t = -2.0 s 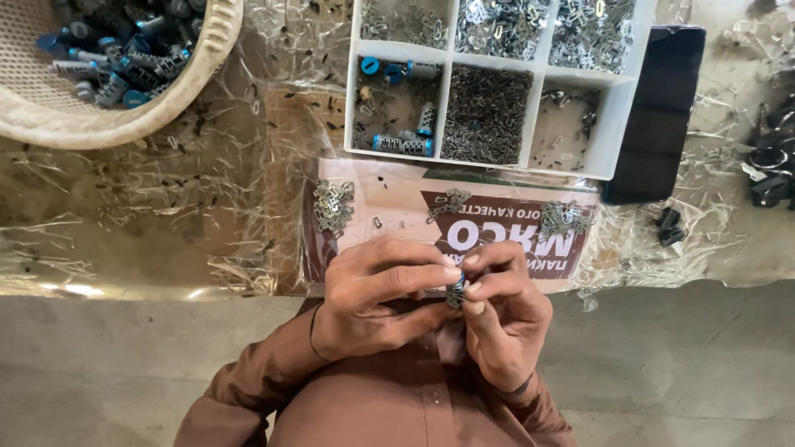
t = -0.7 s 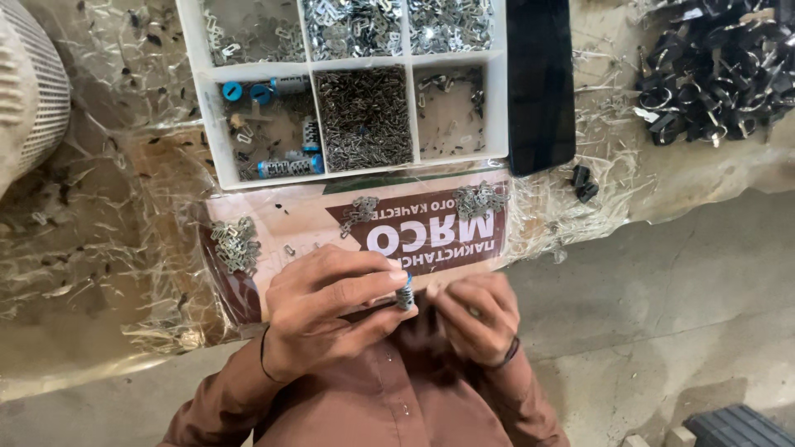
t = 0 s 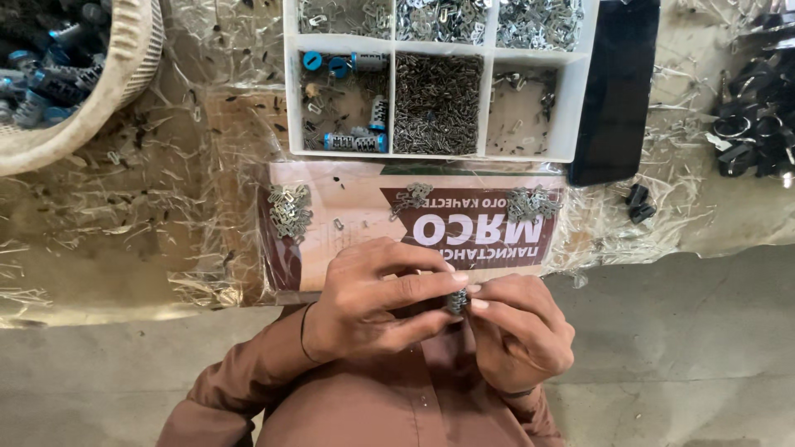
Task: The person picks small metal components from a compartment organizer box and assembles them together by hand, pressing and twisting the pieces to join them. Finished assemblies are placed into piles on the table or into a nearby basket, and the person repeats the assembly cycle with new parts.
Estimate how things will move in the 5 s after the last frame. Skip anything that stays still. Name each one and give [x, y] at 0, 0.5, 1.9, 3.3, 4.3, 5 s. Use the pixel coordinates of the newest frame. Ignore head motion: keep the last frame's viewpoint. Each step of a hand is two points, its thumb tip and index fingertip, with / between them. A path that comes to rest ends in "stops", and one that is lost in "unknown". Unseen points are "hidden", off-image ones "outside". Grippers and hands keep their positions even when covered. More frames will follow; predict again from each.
grey lock cylinder with blue cap: [457, 300] [518, 302] [450, 318] [494, 292] [448, 299] hidden
black-headed key set: [638, 204] [638, 204] [638, 204] [585, 301] [473, 289] hidden
left hand: [443, 313]/[457, 279] [503, 314]/[524, 283] [439, 334]/[444, 299] [476, 303]/[489, 289] [438, 307]/[431, 289] [325, 292]/[296, 260]
right hand: [472, 293]/[482, 295] [517, 291]/[530, 269] [462, 328]/[470, 320] [587, 303]/[610, 285] [474, 301]/[486, 281] [692, 197]/[718, 122]

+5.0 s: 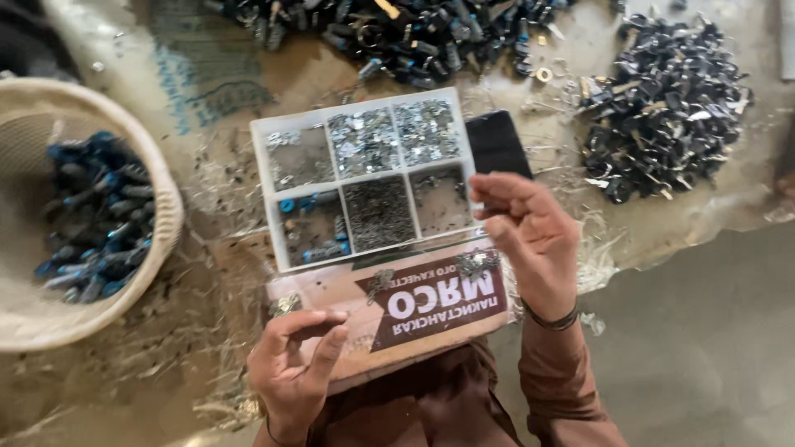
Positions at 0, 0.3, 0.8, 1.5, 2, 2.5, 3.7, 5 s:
black-headed key set: hidden hidden [658, 157] [451, 310] [441, 300] [437, 301] [423, 299] [414, 270]
grey lock cylinder with blue cap: [324, 197] [324, 197] [324, 197] [324, 197] [324, 197] [324, 197] hidden [355, 181]
left hand: [341, 331]/[319, 313] [357, 310]/[337, 295] [355, 299]/[336, 289] [360, 326]/[371, 324] [370, 305]/[370, 280] [372, 294]/[377, 270] [324, 284]/[330, 269] [317, 193]/[299, 154]
right hand: [496, 220]/[498, 186] [623, 97]/[641, 77] [628, 141]/[635, 138] [441, 320]/[443, 309] [435, 302]/[441, 293] [435, 315]/[444, 304] [385, 307]/[403, 267] [339, 160]/[337, 146]

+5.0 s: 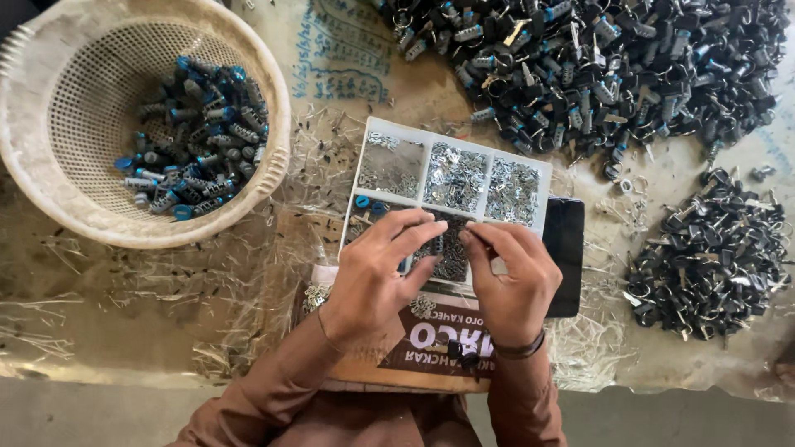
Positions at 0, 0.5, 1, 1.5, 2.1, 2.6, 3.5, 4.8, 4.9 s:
left hand: [433, 260]/[441, 222] [428, 249]/[426, 212] [426, 251]/[431, 216] [420, 252]/[436, 221] [425, 250]/[426, 214] [428, 247]/[423, 211] [430, 249]/[426, 212] [419, 248]/[414, 210] [419, 249]/[413, 211]
right hand: [465, 237]/[471, 225] [448, 229]/[452, 219] [445, 236]/[446, 232] [441, 241]/[445, 234] [453, 231]/[456, 223] [452, 234]/[448, 230] [450, 234]/[447, 238] [441, 232]/[440, 229] [440, 230]/[439, 230]

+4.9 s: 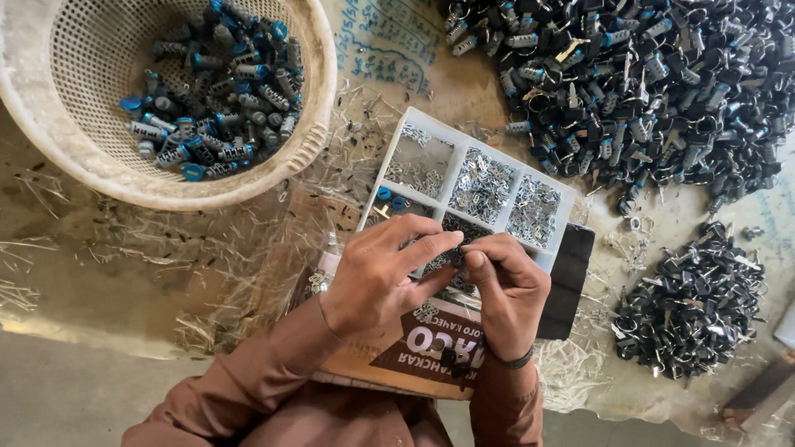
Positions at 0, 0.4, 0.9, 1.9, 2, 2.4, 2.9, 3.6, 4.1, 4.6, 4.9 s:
left hand: [450, 272]/[457, 234] [448, 270]/[458, 235] [447, 268]/[460, 233] [443, 268]/[464, 234] [443, 272]/[464, 238] [442, 274]/[460, 237] [444, 274]/[460, 240] [445, 274]/[461, 239] [446, 277]/[462, 244] [442, 276]/[467, 245] [449, 281]/[475, 252]
right hand: [470, 253]/[468, 252] [461, 257]/[465, 251] [468, 234]/[472, 224] [457, 258]/[464, 253] [461, 258]/[465, 257] [458, 261]/[463, 257] [469, 261]/[469, 264] [464, 259]/[469, 258] [472, 263]/[473, 259] [461, 265]/[466, 260] [471, 265]/[485, 260]

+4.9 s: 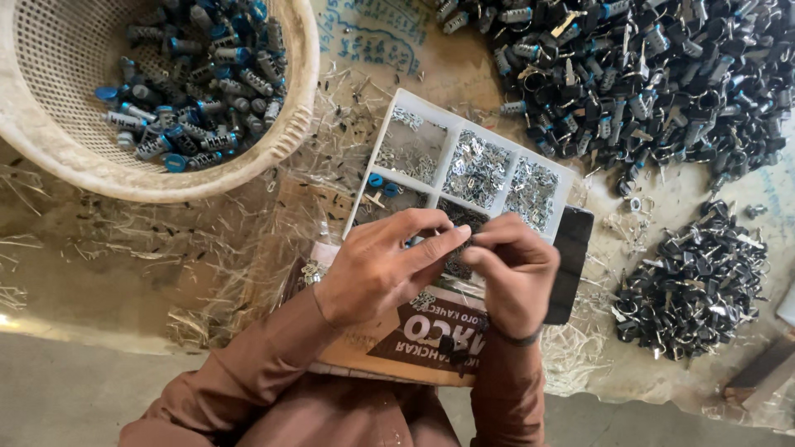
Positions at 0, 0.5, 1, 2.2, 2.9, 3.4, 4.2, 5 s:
grey lock cylinder with blue cap: [453, 240] [457, 238] [452, 237] [463, 341] [393, 403] [369, 428] [406, 445] outside
left hand: [440, 262]/[465, 230] [448, 251]/[458, 215] [441, 250]/[458, 215] [455, 357]/[475, 330] [396, 416]/[386, 383] [369, 436]/[369, 408] outside/[405, 430] outside
right hand: [463, 245]/[478, 239] [456, 235]/[462, 224] [468, 240]/[468, 235] [476, 349]/[489, 318] [386, 431]/[411, 404] [371, 419]/[407, 385] [415, 439]/[425, 441] outside/[445, 432]

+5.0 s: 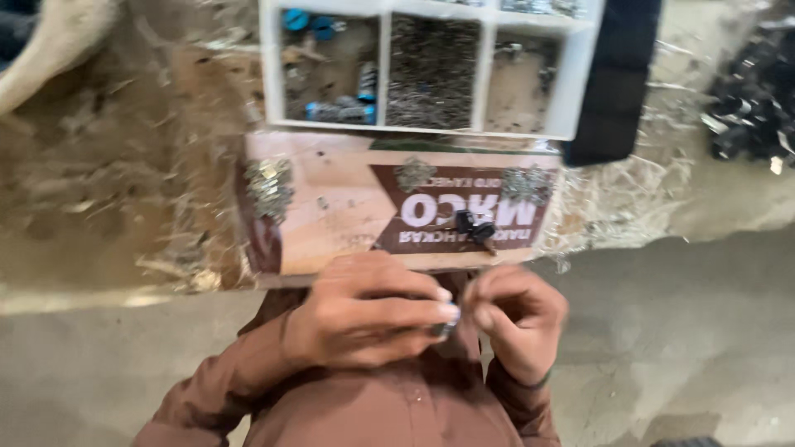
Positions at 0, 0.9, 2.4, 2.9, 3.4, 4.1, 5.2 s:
grey lock cylinder with blue cap: [446, 322] [458, 283] [205, 258] [336, 279] [389, 278] [413, 262] [422, 277]
left hand: [427, 330]/[441, 309] [443, 300]/[457, 266] [218, 286]/[184, 243] [332, 293]/[320, 265] [375, 299]/[373, 259] [405, 279]/[411, 245] [410, 292]/[417, 259]
right hand: [470, 304]/[479, 279] [499, 301]/[522, 302] [303, 263]/[312, 206] [403, 261]/[408, 259] [404, 275]/[415, 275] [493, 224]/[539, 206] [441, 293]/[458, 294]

